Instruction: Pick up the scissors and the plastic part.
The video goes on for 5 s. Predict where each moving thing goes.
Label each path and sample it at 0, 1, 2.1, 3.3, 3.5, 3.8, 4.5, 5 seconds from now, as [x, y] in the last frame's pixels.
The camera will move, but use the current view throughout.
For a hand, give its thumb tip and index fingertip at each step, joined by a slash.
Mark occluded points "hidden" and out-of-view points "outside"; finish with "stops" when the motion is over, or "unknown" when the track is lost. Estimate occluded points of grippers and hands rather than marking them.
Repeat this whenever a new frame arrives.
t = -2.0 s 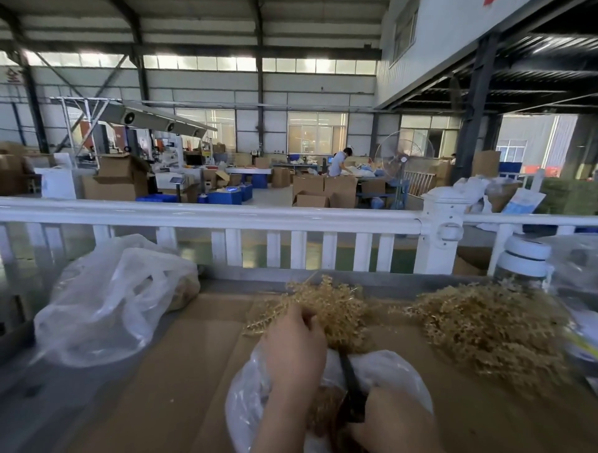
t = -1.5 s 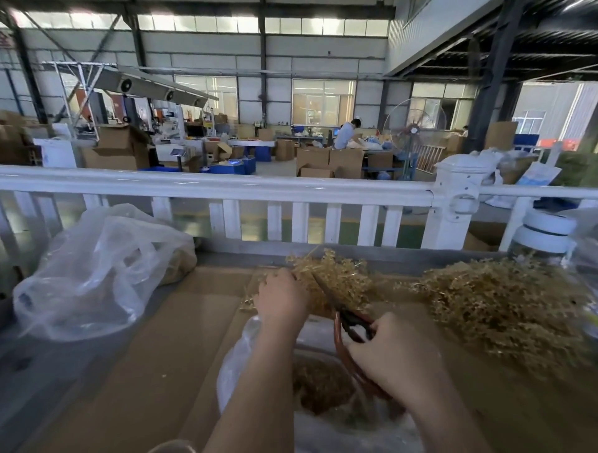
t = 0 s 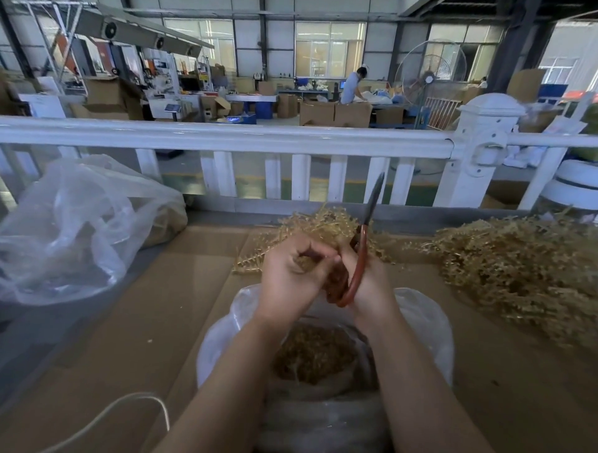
red-handled scissors: [362, 234] [361, 225] [354, 231] [340, 238] [316, 246] [316, 246] [397, 232] [387, 227]
golden branched plastic part: [313, 256] [306, 242] [293, 243] [250, 236] [268, 249] [271, 255] [190, 225] [280, 240]
golden branched plastic part: hidden [321, 228] [318, 240] [296, 250] [299, 253] [300, 264] [382, 217] hidden
left hand: [333, 258]/[335, 255] [303, 231]/[310, 241] [280, 237]/[287, 243] [236, 224]/[242, 221] [258, 228]/[267, 227] [273, 232]/[283, 230] [209, 226]/[214, 228] [301, 244]/[291, 238]
right hand: [334, 235]/[323, 247] [323, 255]/[336, 250] [325, 268]/[331, 250] [307, 270]/[320, 248] [305, 267]/[305, 252] [298, 262]/[305, 259] [374, 242]/[374, 241] [374, 241]/[386, 245]

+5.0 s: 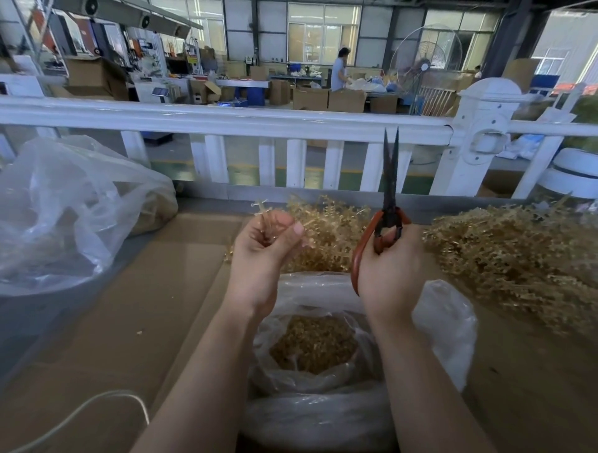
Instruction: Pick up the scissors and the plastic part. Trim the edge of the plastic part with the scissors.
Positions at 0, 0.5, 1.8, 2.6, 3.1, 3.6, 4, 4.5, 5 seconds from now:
red-handled scissors: [390, 213] [376, 202] [326, 247] [339, 220] [330, 253] [341, 255] [336, 261] stops
golden branched plastic part: [278, 226] [294, 222] [291, 286] [295, 245] [287, 245] [277, 232] [272, 224] stops
left hand: [301, 231]/[290, 224] [305, 237]/[286, 224] [307, 286]/[314, 290] [311, 252]/[314, 254] [306, 248]/[311, 251] [300, 245]/[299, 241] [297, 240]/[288, 232] [295, 245]/[282, 231] [295, 244]/[289, 233]
right hand: [376, 227]/[387, 232] [328, 230]/[349, 231] [304, 266]/[311, 284] [312, 234]/[326, 237] [307, 264]/[328, 267] [318, 272]/[337, 268] [315, 283]/[340, 276] [315, 285]/[338, 273] [312, 284]/[344, 273]

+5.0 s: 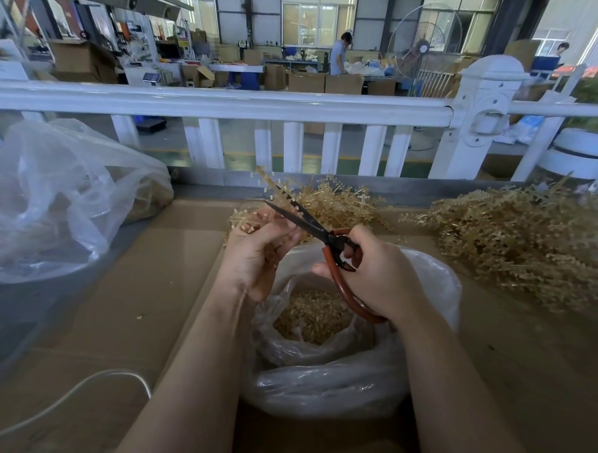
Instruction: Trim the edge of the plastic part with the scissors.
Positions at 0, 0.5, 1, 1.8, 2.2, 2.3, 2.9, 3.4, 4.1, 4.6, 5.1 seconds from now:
red-handled scissors: [333, 241] [334, 240] [333, 236] [332, 234] [334, 234] [335, 234] [349, 211] [353, 204] [359, 201] [351, 225] [341, 224]
golden branched plastic part: [269, 205] [271, 204] [280, 204] [282, 204] [282, 204] [283, 204] [302, 212] [303, 212] [301, 220] [283, 200] [282, 200]
left hand: [295, 226]/[289, 215] [296, 221]/[296, 211] [302, 223]/[304, 222] [305, 224]/[302, 218] [302, 222]/[303, 216] [301, 221]/[303, 215] [322, 233]/[322, 225] [314, 226]/[316, 229] [322, 238]/[323, 237] [302, 222]/[305, 217] [302, 221]/[301, 218]
right hand: [313, 266]/[345, 255] [315, 263]/[341, 247] [313, 261]/[340, 245] [308, 258]/[342, 248] [313, 258]/[348, 252] [315, 259]/[349, 252] [314, 230]/[328, 229] [316, 233]/[335, 223] [319, 236]/[341, 222] [323, 245]/[344, 235] [314, 238]/[333, 241]

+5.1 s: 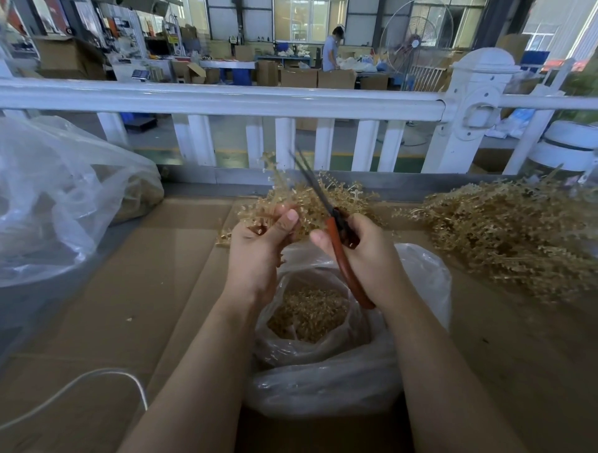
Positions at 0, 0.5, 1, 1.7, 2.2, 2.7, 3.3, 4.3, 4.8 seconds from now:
red-handled scissors: [336, 219] [346, 200] [350, 198] [342, 204] [327, 236] stops
golden branched plastic part: [276, 196] [297, 211] [298, 209] [284, 204] [258, 202] [256, 201] [254, 200] [262, 204] [262, 204]
left hand: [297, 217]/[295, 214] [325, 228]/[315, 229] [309, 222]/[321, 237] [301, 215]/[307, 221] [280, 210]/[287, 212] [278, 210]/[285, 209] [272, 210]/[278, 205] [283, 214]/[297, 215] [284, 213]/[292, 217]
right hand: [309, 234]/[328, 236] [314, 224]/[329, 212] [314, 230]/[331, 213] [311, 223]/[332, 219] [300, 261]/[331, 241] [303, 261]/[340, 249] [304, 262]/[343, 255] [305, 258]/[340, 244] [304, 255]/[344, 252]

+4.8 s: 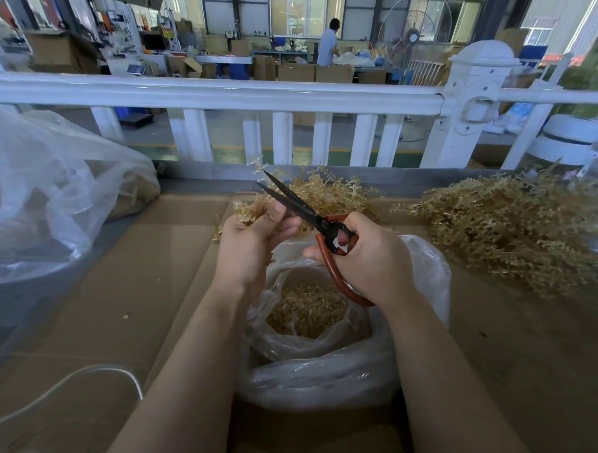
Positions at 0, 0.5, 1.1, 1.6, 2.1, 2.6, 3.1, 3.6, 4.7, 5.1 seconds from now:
red-handled scissors: [325, 227] [336, 203] [340, 203] [332, 210] [335, 221] [328, 227] stops
golden branched plastic part: [260, 199] [282, 205] [290, 208] [287, 222] [274, 214] [272, 212] [271, 212] [270, 211] [266, 212] [272, 217]
left hand: [282, 208]/[290, 211] [310, 215]/[316, 217] [302, 220]/[296, 200] [308, 217]/[310, 221] [292, 207]/[295, 210] [285, 209]/[285, 216] [285, 209]/[283, 218] [284, 208]/[282, 216] [282, 205]/[284, 200] [287, 211]/[289, 211]
right hand: [302, 250]/[343, 247] [307, 218]/[312, 218] [320, 220]/[324, 230] [315, 232]/[320, 240] [306, 242]/[323, 226] [304, 252]/[323, 231] [303, 250]/[321, 228] [304, 249]/[321, 229] stops

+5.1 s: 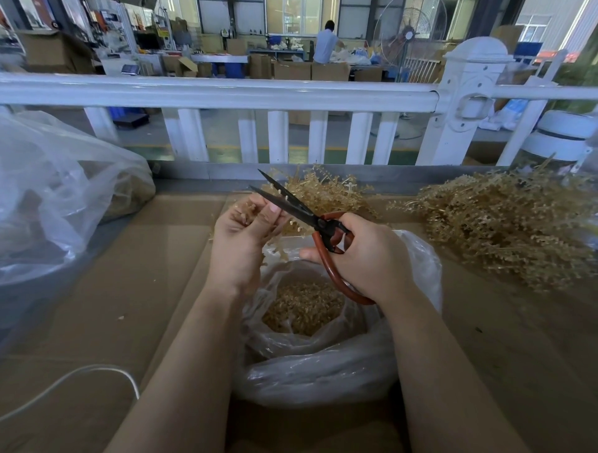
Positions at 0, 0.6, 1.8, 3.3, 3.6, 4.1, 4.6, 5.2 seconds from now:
red-handled scissors: [322, 226] [322, 226] [324, 225] [320, 226] [322, 224] [332, 209] [353, 192] [325, 223]
golden branched plastic part: [265, 215] [267, 216] [270, 219] [271, 224] [271, 222] [289, 219] [303, 209] [256, 189]
left hand: [280, 208]/[282, 208] [283, 210]/[282, 209] [289, 213]/[289, 210] [290, 220]/[288, 215] [289, 218]/[288, 214] [305, 213]/[304, 207] [315, 237]/[315, 235] [279, 210]/[276, 203]
right hand: [298, 247]/[319, 229] [296, 246]/[317, 229] [298, 246]/[318, 230] [299, 245]/[317, 229] [296, 246]/[318, 230] [317, 234]/[319, 241] [329, 211]/[330, 222] [299, 244]/[318, 228]

